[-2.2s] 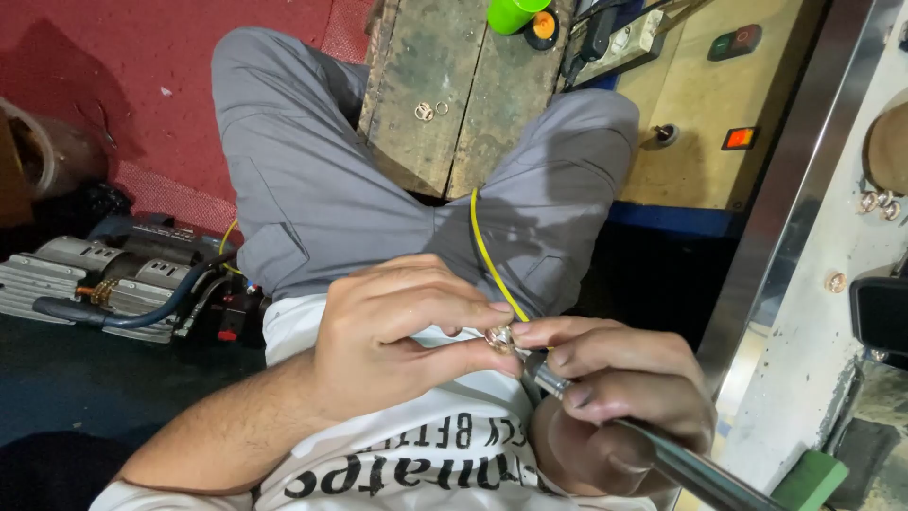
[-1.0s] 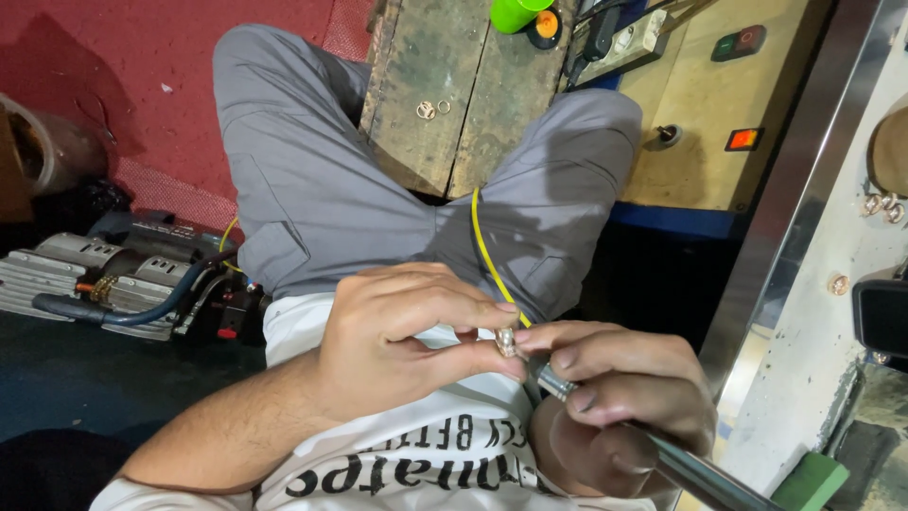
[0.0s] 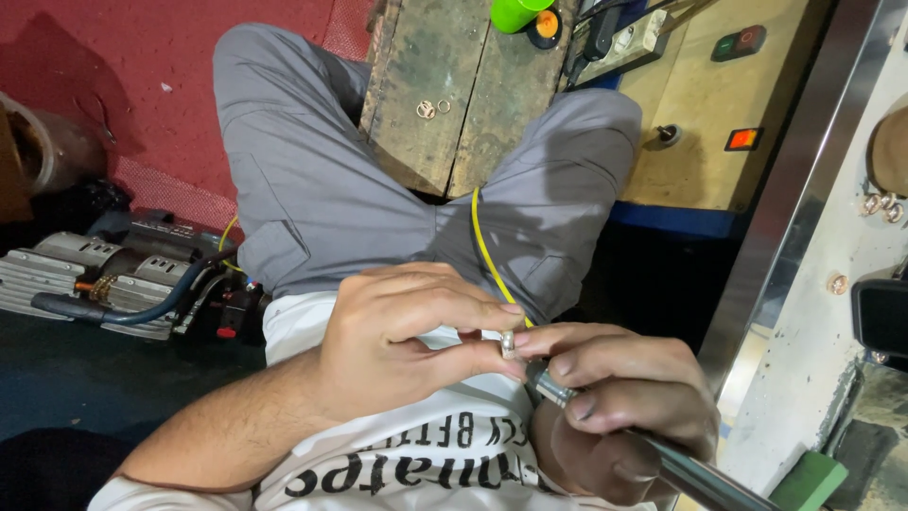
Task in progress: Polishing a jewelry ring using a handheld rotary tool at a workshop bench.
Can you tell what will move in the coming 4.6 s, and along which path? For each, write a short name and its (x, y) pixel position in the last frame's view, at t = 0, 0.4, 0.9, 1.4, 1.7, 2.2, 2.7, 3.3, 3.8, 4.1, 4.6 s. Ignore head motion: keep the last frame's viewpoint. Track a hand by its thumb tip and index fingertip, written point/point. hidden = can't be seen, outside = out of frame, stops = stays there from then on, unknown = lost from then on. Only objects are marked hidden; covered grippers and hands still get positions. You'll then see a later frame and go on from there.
rose gold ring: (508, 345) (507, 344) (503, 339) (500, 335) (501, 336) (501, 338) (504, 340) (501, 332) (500, 333) (496, 326) (481, 329)
silver rotary tool with yellow hose: (653, 450) (654, 450) (653, 445) (652, 444) (655, 446) (657, 448) (657, 446) (656, 444) (666, 441) (704, 423) (626, 415)
left hand: (525, 378)/(510, 324) (524, 378)/(514, 325) (522, 376)/(508, 321) (520, 374)/(504, 320) (522, 377)/(504, 320) (522, 385)/(507, 317) (523, 384)/(512, 317) (522, 374)/(504, 315) (519, 376)/(503, 315) (512, 361)/(510, 303) (501, 352)/(494, 306)
right hand: (648, 459)/(588, 413) (647, 450)/(589, 415) (643, 453)/(584, 407) (634, 446)/(581, 402) (643, 449)/(583, 404) (644, 449)/(586, 405) (648, 449)/(592, 406) (633, 446)/(576, 398) (646, 439)/(590, 398) (721, 461)/(680, 381) (581, 378)/(583, 343)

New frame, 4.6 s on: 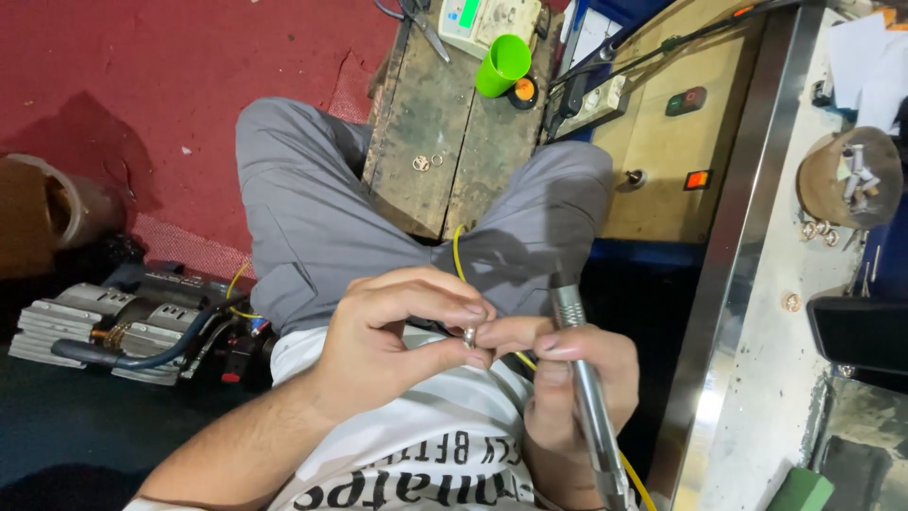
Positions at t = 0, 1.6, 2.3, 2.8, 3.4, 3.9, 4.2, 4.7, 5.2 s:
rose gold ring: (470, 338) (535, 315) (547, 325) (541, 328) (541, 339) (523, 321) (538, 331) stops
silver rotary tool with yellow hose: (592, 402) (616, 384) (626, 395) (621, 403) (625, 404) (718, 420) (703, 426) (686, 431) (683, 432)
right hand: (551, 371)/(555, 346) (549, 338)/(610, 350) (558, 349)/(621, 371) (554, 352)/(617, 376) (568, 370)/(619, 370) (724, 469)/(648, 374) (708, 448)/(624, 373) (679, 431)/(606, 377) (677, 429)/(602, 382)

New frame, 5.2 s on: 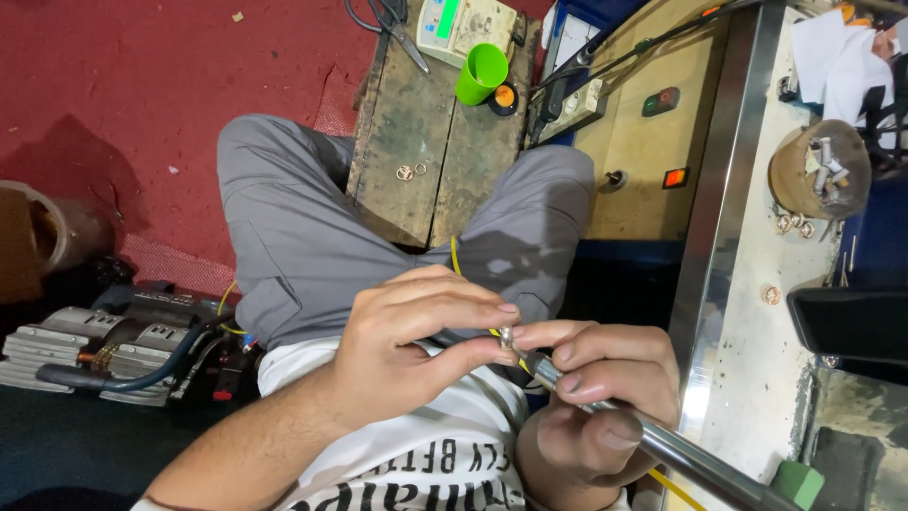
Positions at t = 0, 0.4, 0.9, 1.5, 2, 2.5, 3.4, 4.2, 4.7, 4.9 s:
rose gold ring: (506, 338) (503, 335) (502, 333) (494, 332) (491, 336) stops
silver rotary tool with yellow hose: (647, 433) (647, 430) (646, 427) (641, 426) (637, 431) (631, 433) (624, 432) (623, 426) stops
left hand: (513, 357)/(507, 324) (511, 354)/(505, 324) (511, 350)/(503, 319) (504, 351)/(495, 320) (500, 350)/(490, 324) stops
right hand: (637, 430)/(571, 386) (632, 426)/(571, 379) (632, 418)/(570, 375) (614, 412)/(562, 368) (615, 414)/(559, 376) (611, 423)/(555, 378) (607, 422)/(550, 381) (602, 412)/(555, 375) stops

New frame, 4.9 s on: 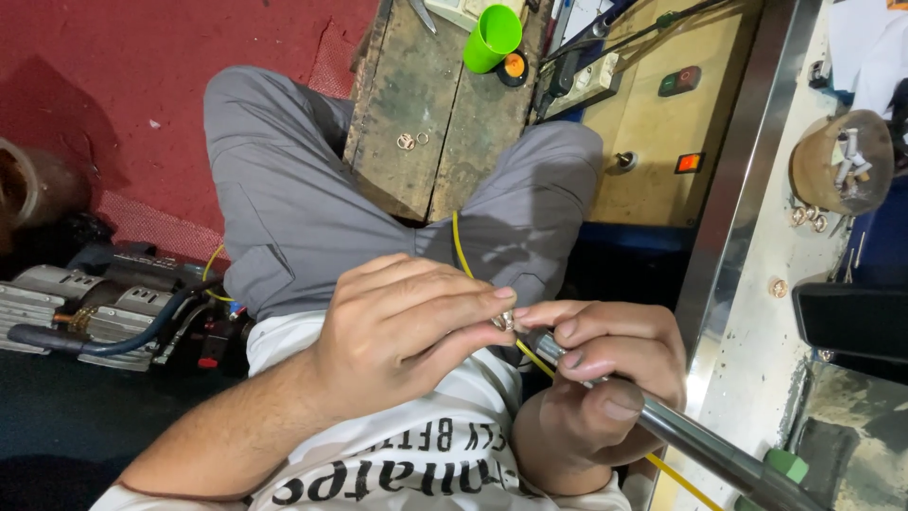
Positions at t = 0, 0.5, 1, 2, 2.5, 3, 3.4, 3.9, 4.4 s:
rose gold ring: (504, 321) (504, 321) (505, 325) (504, 329) (504, 324) (504, 321) (500, 317) (494, 307) (476, 289)
silver rotary tool with yellow hose: (648, 413) (648, 413) (645, 420) (641, 423) (639, 418) (639, 417) (642, 416) (685, 416) (652, 380)
left hand: (513, 336)/(504, 306) (511, 339)/(502, 307) (511, 340)/(503, 314) (505, 326)/(507, 313) (502, 324)/(502, 309) (503, 325)/(500, 309) (502, 325)/(502, 302) (509, 325)/(494, 295) (493, 310)/(483, 275)
right hand: (632, 402)/(573, 361) (628, 402)/(571, 365) (630, 415)/(572, 373) (626, 416)/(570, 373) (624, 410)/(568, 371) (619, 406)/(563, 368) (622, 402)/(560, 364) (673, 421)/(612, 357) (642, 374)/(639, 336)

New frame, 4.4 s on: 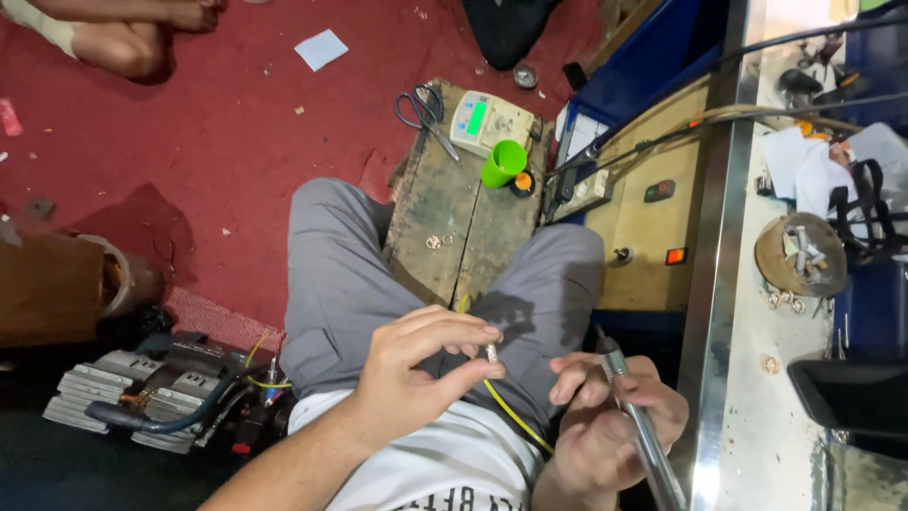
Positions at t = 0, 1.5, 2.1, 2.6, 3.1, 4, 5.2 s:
rose gold ring: (491, 352) (506, 308) (564, 398) (562, 391) (557, 397) (552, 393) (546, 385)
silver rotary tool with yellow hose: (640, 430) (661, 365) outside (714, 486) (702, 489) (688, 480) (675, 467)
left hand: (505, 370)/(496, 340) (520, 324)/(510, 296) (580, 430)/(567, 379) (570, 409)/(564, 376) (564, 414)/(559, 380) (556, 403)/(554, 378) (549, 393)/(549, 368)
right hand: (630, 424)/(627, 393) (628, 355)/(581, 336) (708, 493)/(629, 447) (692, 476)/(629, 435) (690, 475)/(628, 437) (681, 470)/(627, 439) (662, 450)/(604, 424)

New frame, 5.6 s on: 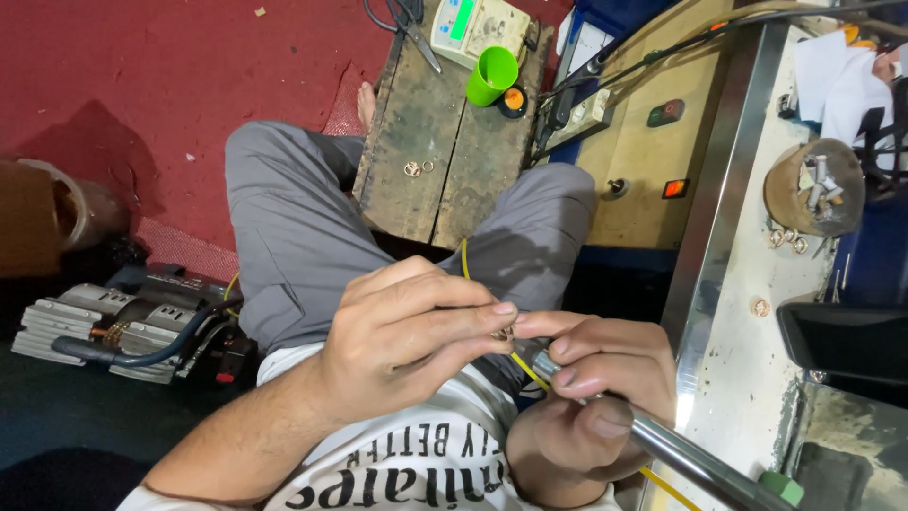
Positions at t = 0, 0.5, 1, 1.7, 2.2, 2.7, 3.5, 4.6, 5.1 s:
rose gold ring: (502, 332) (498, 329) (497, 329) (501, 332) (500, 334) (499, 331) (495, 325) (491, 320) (492, 292)
silver rotary tool with yellow hose: (640, 427) (638, 424) (636, 423) (637, 419) (635, 418) (634, 412) (623, 403) (642, 324) (577, 332)
left hand: (508, 340)/(505, 316) (506, 342)/(500, 314) (508, 345)/(500, 313) (510, 350)/(498, 317) (506, 342)/(501, 320) (501, 332)/(501, 318) (501, 333)/(503, 311) (507, 350)/(494, 296) (494, 309)/(489, 277)
right hand: (624, 409)/(562, 376) (616, 404)/(559, 372) (615, 400)/(558, 372) (615, 393)/(559, 370) (611, 392)/(559, 372) (610, 388)/(557, 365) (598, 384)/(556, 361) (626, 344)/(633, 301) (512, 299)/(552, 293)

